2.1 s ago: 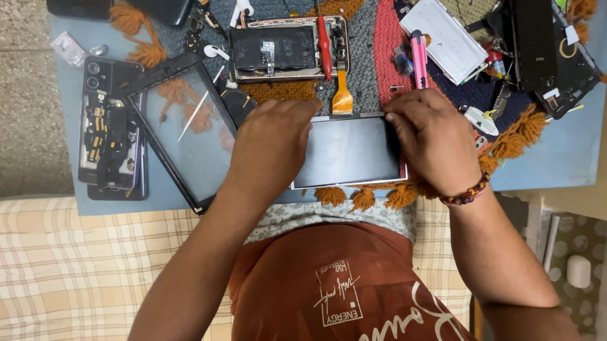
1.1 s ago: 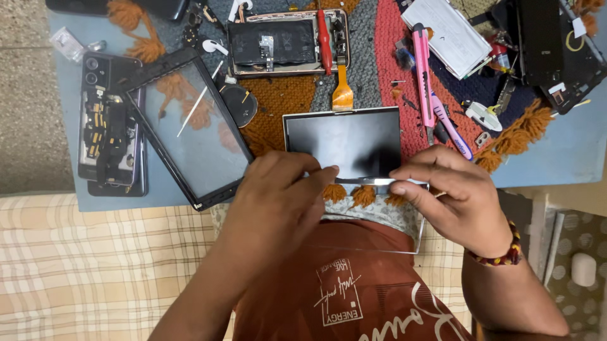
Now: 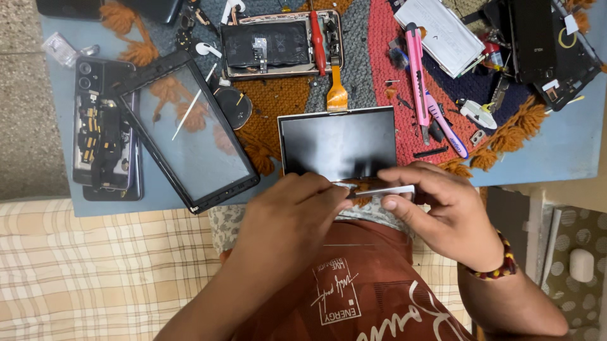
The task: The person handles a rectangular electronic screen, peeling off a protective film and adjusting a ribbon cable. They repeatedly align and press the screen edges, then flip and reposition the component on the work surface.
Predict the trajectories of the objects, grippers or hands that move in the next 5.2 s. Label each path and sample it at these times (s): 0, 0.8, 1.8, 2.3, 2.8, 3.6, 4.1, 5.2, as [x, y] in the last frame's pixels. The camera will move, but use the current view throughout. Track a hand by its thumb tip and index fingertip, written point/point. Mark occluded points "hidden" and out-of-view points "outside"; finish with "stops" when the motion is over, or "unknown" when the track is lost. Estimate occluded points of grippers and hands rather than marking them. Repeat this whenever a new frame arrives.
thin rectangular metal bezel frame: [340, 227] [354, 200] [347, 166] [338, 166] [337, 165] [373, 138] [459, 69] [440, 69]
left hand: [342, 208]/[341, 194] [278, 201]/[270, 159] [307, 216]/[294, 176] [323, 214]/[322, 200] [319, 212]/[309, 185] [303, 210]/[283, 168] [300, 203]/[290, 175] [300, 200]/[289, 178]
right hand: [390, 204]/[386, 178] [434, 191]/[421, 179] [407, 196]/[405, 177] [393, 203]/[393, 180] [393, 197]/[391, 174] [424, 171]/[422, 143] [486, 117]/[491, 102] [414, 161]/[416, 140]

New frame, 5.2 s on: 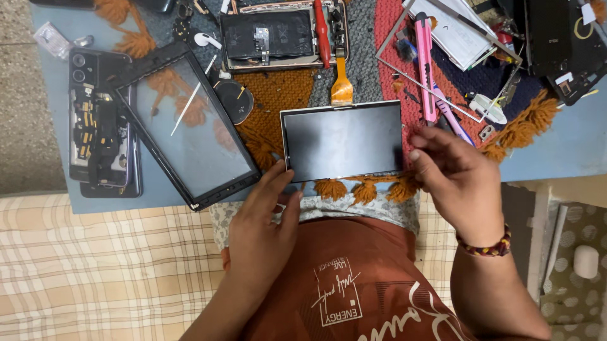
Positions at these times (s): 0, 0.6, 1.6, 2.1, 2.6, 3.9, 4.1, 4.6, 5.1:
left hand: [299, 195]/[287, 173] [297, 194]/[287, 173] [291, 186]/[279, 164] [291, 184]/[279, 164] [291, 185]/[279, 163] [293, 176]/[282, 158] stops
right hand: [417, 155]/[419, 133] [414, 160]/[414, 134] [383, 176]/[402, 142] [383, 175]/[399, 144] [381, 175]/[398, 143] [388, 172]/[401, 148] stops

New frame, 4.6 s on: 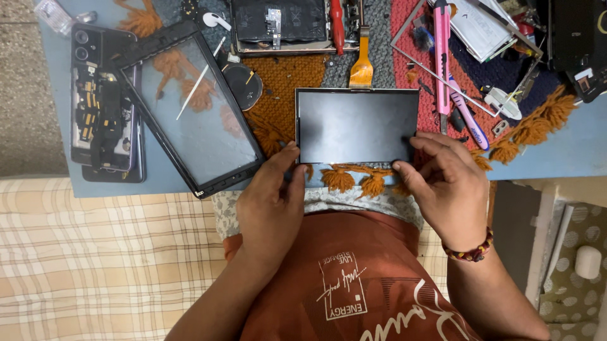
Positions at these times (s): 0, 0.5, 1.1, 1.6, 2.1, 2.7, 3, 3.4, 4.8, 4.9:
LCD screen panel with orange ribbon cable: [356, 126] [355, 126] [356, 126] [355, 127] [357, 126] [357, 126] [355, 127] [354, 126] [358, 136] [359, 138]
left hand: [303, 167]/[292, 150] [301, 167]/[289, 149] [297, 169]/[287, 149] [298, 167]/[287, 150] [314, 161]/[305, 143] [337, 169]/[310, 132] [335, 166]/[308, 133] [334, 166]/[307, 132] [311, 167]/[286, 132] [308, 159]/[283, 123]
right hand: [398, 166]/[414, 142] [401, 165]/[415, 142] [401, 165]/[417, 142] [401, 166]/[416, 143] [398, 163]/[414, 138] [386, 167]/[407, 133] [385, 170]/[405, 133] [388, 173]/[403, 135] [400, 171]/[412, 141] [401, 171]/[413, 142]

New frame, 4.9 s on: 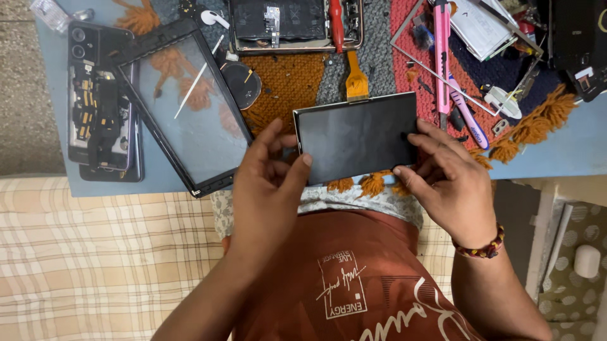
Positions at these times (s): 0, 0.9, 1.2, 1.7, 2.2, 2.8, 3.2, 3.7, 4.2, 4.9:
LCD screen panel with orange ribbon cable: [358, 137] [356, 153] [362, 171] [366, 182] [365, 185] [405, 214] [391, 235] [396, 242] [387, 244] [379, 237]
left hand: [306, 158]/[281, 122] [298, 151]/[308, 141] [298, 166]/[308, 155] [297, 178]/[306, 163] [292, 172]/[301, 164] [351, 259]/[353, 203] [364, 224]/[363, 184] [384, 232]/[390, 216] [371, 236]/[375, 205] [367, 233]/[375, 201]
right hand: [400, 170]/[412, 141] [409, 171]/[421, 138] [441, 150]/[431, 135] [451, 159]/[445, 153] [452, 167]/[440, 151] [438, 160]/[439, 140] [421, 201]/[420, 183] [426, 217]/[424, 198] [451, 238]/[448, 217] [434, 225]/[444, 200]

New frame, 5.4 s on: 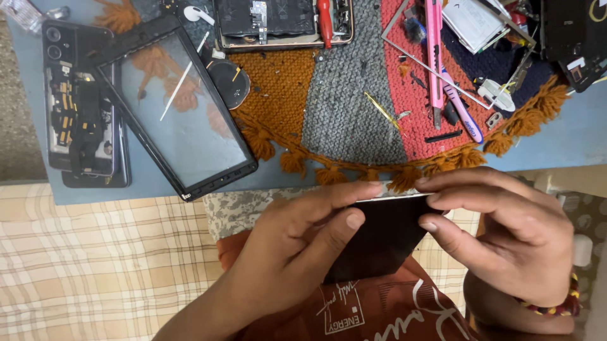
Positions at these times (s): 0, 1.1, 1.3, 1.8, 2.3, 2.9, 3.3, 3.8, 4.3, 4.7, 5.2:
LCD screen panel with orange ribbon cable: [377, 237] [381, 239] [384, 239] [389, 243] [386, 251] [385, 251] [391, 260] [408, 279] [403, 275] [393, 265] [388, 256]
left hand: [356, 219]/[375, 191] [354, 231]/[379, 202] [354, 227]/[375, 205] [364, 236]/[380, 211] [374, 240]/[374, 216] [352, 231]/[374, 206] [346, 254]/[387, 243] [371, 339]/[370, 314] [358, 287]/[381, 254] [357, 284]/[378, 233] [362, 291]/[375, 237]
right hand: [427, 222]/[437, 200] [434, 236]/[454, 223] [442, 246]/[456, 231] [449, 265]/[443, 241] [456, 303]/[449, 280] [458, 293]/[452, 268] [467, 325]/[464, 304] [486, 313]/[462, 296] [500, 334]/[477, 314] [489, 321]/[461, 302] [476, 273]/[466, 253]

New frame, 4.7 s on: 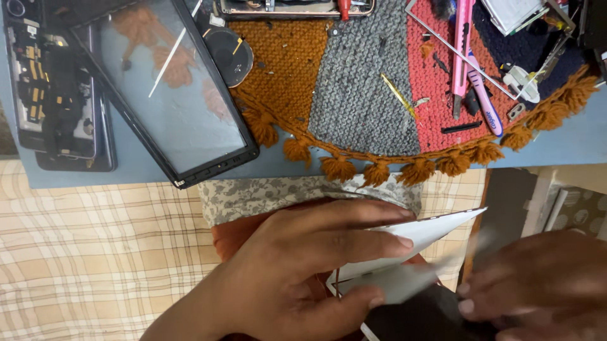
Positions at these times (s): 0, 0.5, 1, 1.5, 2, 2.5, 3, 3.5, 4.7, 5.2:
LCD screen panel with orange ribbon cable: [406, 270] [404, 264] [396, 253] [399, 245] [404, 241] [399, 242] [397, 239] [396, 239] [389, 238] [386, 242]
left hand: [371, 298]/[401, 245] [377, 309]/[395, 247] [383, 287]/[402, 240] [381, 271]/[406, 227] [375, 256]/[397, 227] [368, 250]/[396, 208] [367, 242]/[391, 195] [368, 235]/[381, 171] [383, 223]/[384, 201] [377, 228]/[377, 210]
right hand: [500, 329]/[472, 308] [498, 285]/[490, 263] [481, 245]/[481, 226] [484, 230]/[493, 210] [481, 219]/[487, 199] [479, 214]/[479, 195] [475, 210]/[470, 187] [465, 207]/[471, 173] [453, 202]/[458, 182] [452, 208]/[465, 191]

